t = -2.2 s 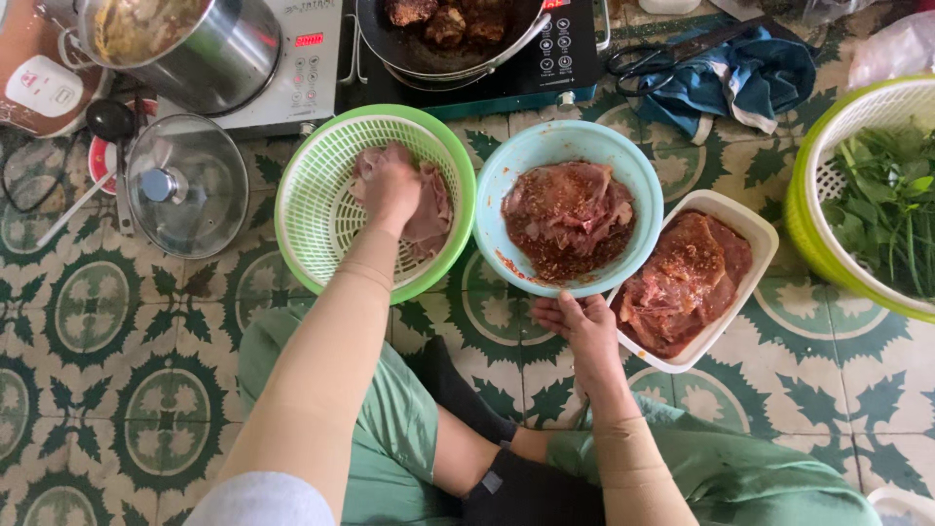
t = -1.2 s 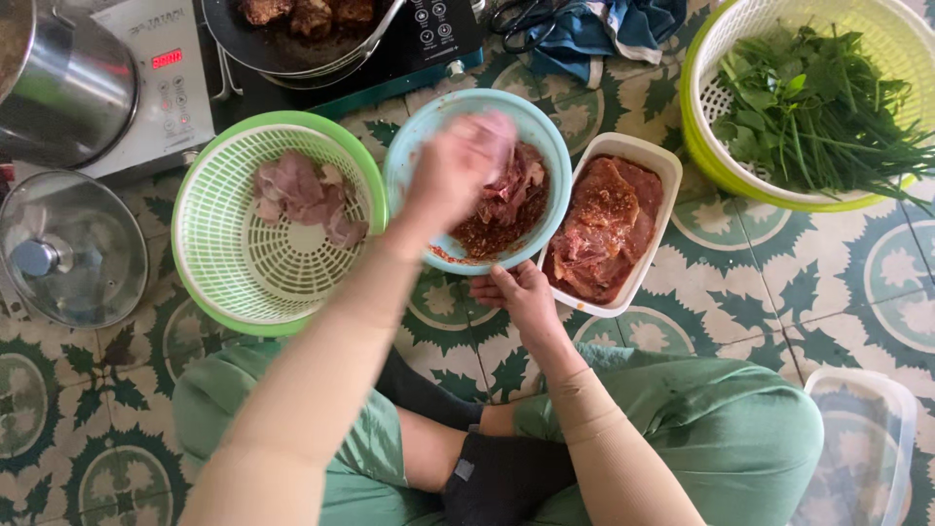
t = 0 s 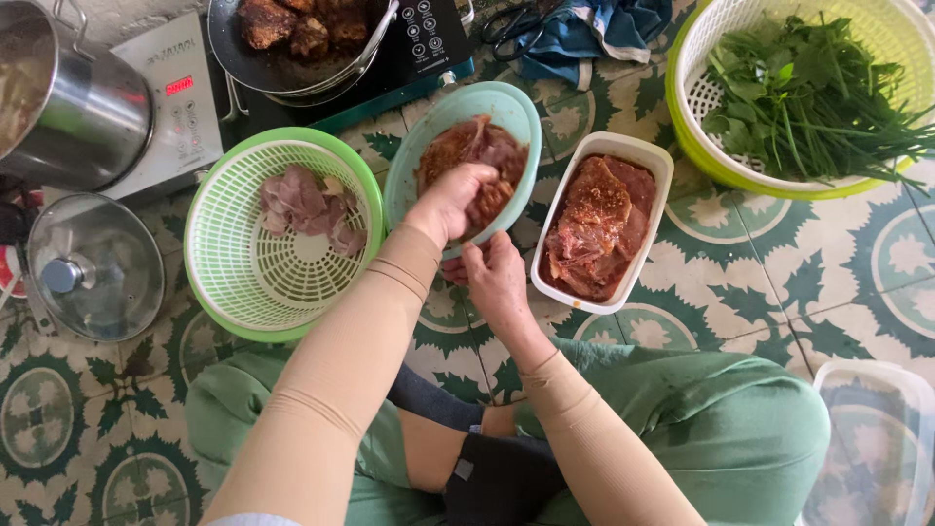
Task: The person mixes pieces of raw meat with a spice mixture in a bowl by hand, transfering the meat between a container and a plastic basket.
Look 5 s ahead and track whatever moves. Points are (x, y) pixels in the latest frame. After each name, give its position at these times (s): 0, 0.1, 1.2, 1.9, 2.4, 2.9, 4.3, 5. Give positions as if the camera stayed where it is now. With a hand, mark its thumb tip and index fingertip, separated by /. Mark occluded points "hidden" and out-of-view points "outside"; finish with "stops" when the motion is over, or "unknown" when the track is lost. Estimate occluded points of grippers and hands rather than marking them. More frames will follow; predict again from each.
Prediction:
light blue plastic bowl: (463, 168) (460, 166) (470, 187) (469, 184) (468, 187) (466, 186) stops
large raw meat slice: (486, 187) (490, 182) (465, 175) (471, 169) (449, 166) (487, 173) (488, 173) (482, 162)
left hand: (497, 175)/(509, 177) (489, 164)/(505, 166) (515, 211)/(509, 158) (495, 191)/(472, 151) (425, 122)/(447, 126) (453, 171)/(429, 156) (471, 154)/(477, 148) (512, 182)/(510, 162)
right hand: (469, 243)/(469, 248) (469, 243)/(470, 248) (491, 269)/(487, 272) (492, 266)/(487, 268) (489, 265)/(483, 267) (489, 266)/(482, 268) (477, 249)/(477, 250) (489, 264)/(484, 262)

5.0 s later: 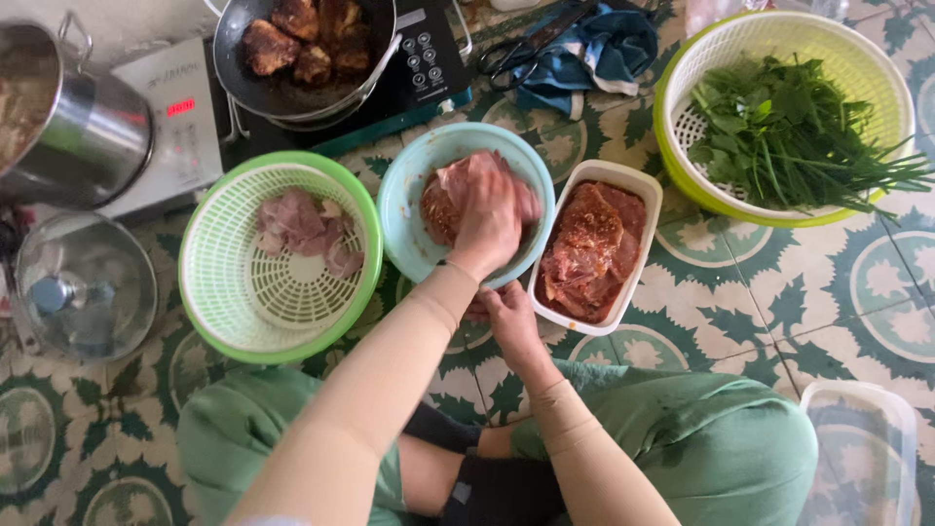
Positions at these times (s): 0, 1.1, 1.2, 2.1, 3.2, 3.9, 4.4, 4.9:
large raw meat slice: (482, 190) (472, 190) (470, 188) (474, 200) (448, 190) (435, 200) (435, 200) (450, 186)
left hand: (510, 209)/(509, 190) (505, 226)/(514, 183) (509, 220)/(512, 174) (463, 245)/(493, 184) (452, 191)/(458, 170) (513, 240)/(507, 221) (512, 215)/(511, 201) (448, 144)/(450, 146)

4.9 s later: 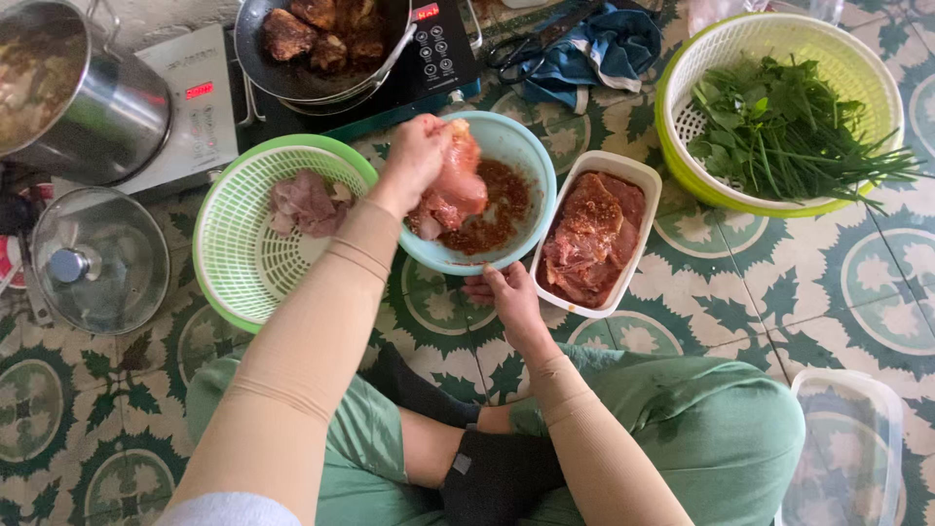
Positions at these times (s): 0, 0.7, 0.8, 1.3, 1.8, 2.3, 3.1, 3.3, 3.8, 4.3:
large raw meat slice: (454, 172) (438, 192) stops
small raw meat slice: hidden (277, 211) (277, 211) (311, 139) (494, 168) (490, 244) (498, 224) (510, 209) (508, 201) (502, 172)
left hand: (452, 130)/(455, 132) (418, 180)/(424, 176) (344, 180)/(346, 172) (327, 140)/(313, 130) (504, 144)/(503, 147) (503, 237)/(508, 240) (508, 213)/(515, 201) (507, 228)/(508, 213) (511, 182)/(514, 178) (513, 210)/(515, 200)

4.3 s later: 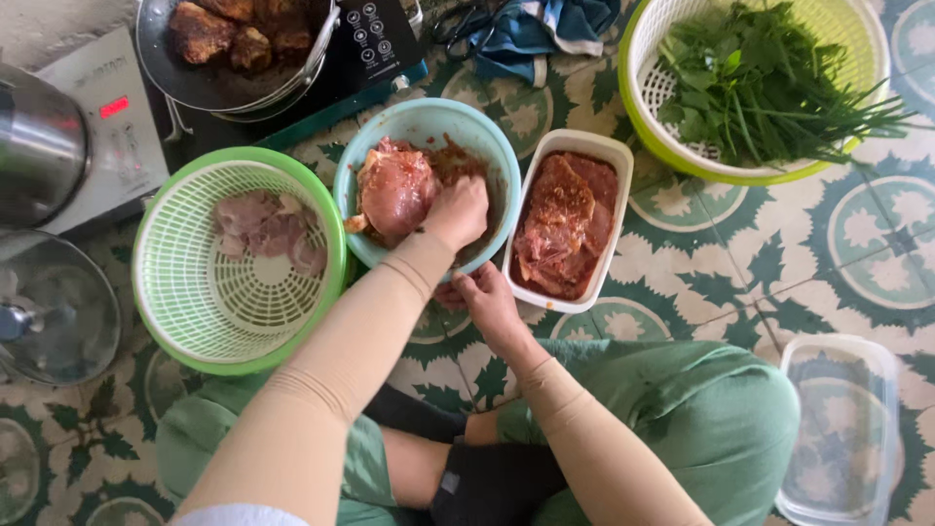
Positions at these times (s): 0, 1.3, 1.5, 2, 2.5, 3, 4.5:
light blue plastic bowl: (427, 190) (434, 208) (436, 210) (437, 210) (440, 201) (436, 197) (433, 195)
small raw meat slice: (457, 169) (396, 177) stops
raw meat slice with fatty edge: hidden (234, 241) (237, 241) (257, 224) (259, 185) (465, 152) (477, 202)
left hand: (476, 206)/(477, 195) (279, 191)/(287, 196) (250, 236)/(246, 225) (270, 226)/(266, 227) (225, 167)/(248, 165) (476, 147)/(469, 146) (449, 150)/(449, 130)

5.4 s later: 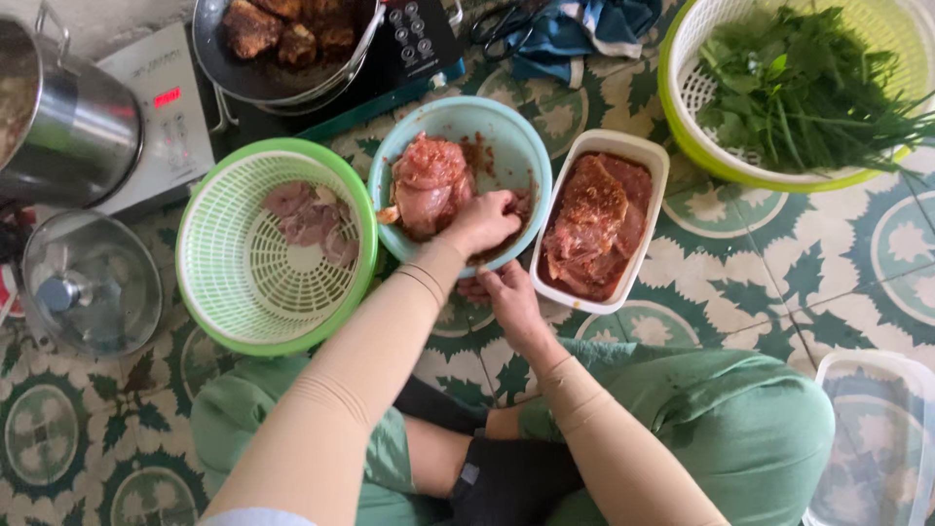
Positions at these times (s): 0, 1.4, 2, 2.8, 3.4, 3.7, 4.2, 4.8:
raw meat slice with fatty edge: (507, 222) (507, 212) (485, 215) (484, 240) (432, 172) (441, 177) (438, 161) (438, 161)
small raw meat slice: hidden hidden hidden hidden hidden (296, 214) (296, 214) (269, 220)
left hand: (512, 217)/(512, 208) (500, 211)/(503, 198) (499, 208)/(490, 212) (484, 238)/(466, 234) (412, 161)/(402, 154) (403, 163)/(409, 160) (295, 208)/(287, 199) (290, 221)/(282, 207)

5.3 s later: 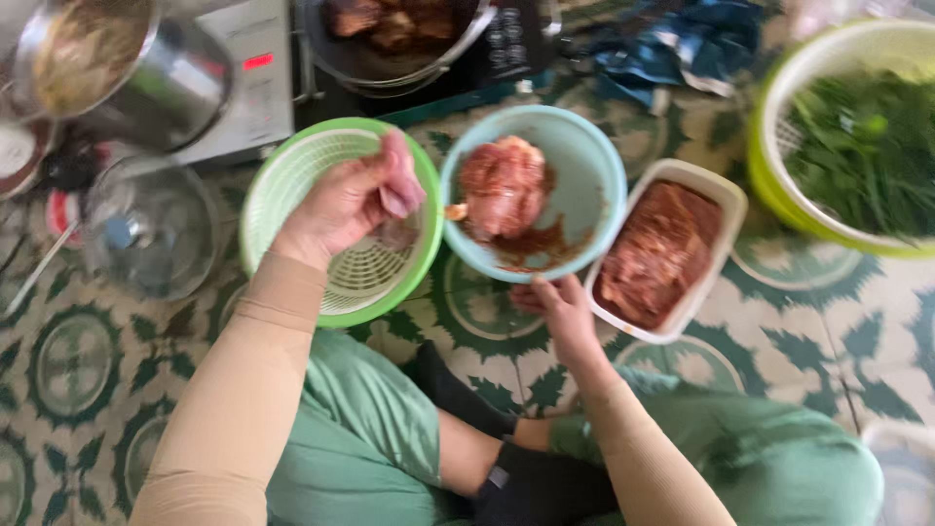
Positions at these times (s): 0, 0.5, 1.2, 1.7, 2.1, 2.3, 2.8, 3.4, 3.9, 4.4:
small raw meat slice: (397, 172) (510, 204) (573, 190) (566, 199) (569, 221) (530, 254) (504, 245) (579, 191) (572, 217) (568, 218)
left hand: (386, 156)/(399, 180) (511, 196)/(503, 197) (573, 177)/(575, 186) (581, 181)/(577, 182) (560, 212)/(575, 200) (535, 249)/(544, 255) (500, 241)/(506, 229) (578, 185)/(582, 187) (559, 224)/(567, 211) (566, 239)/(577, 227)

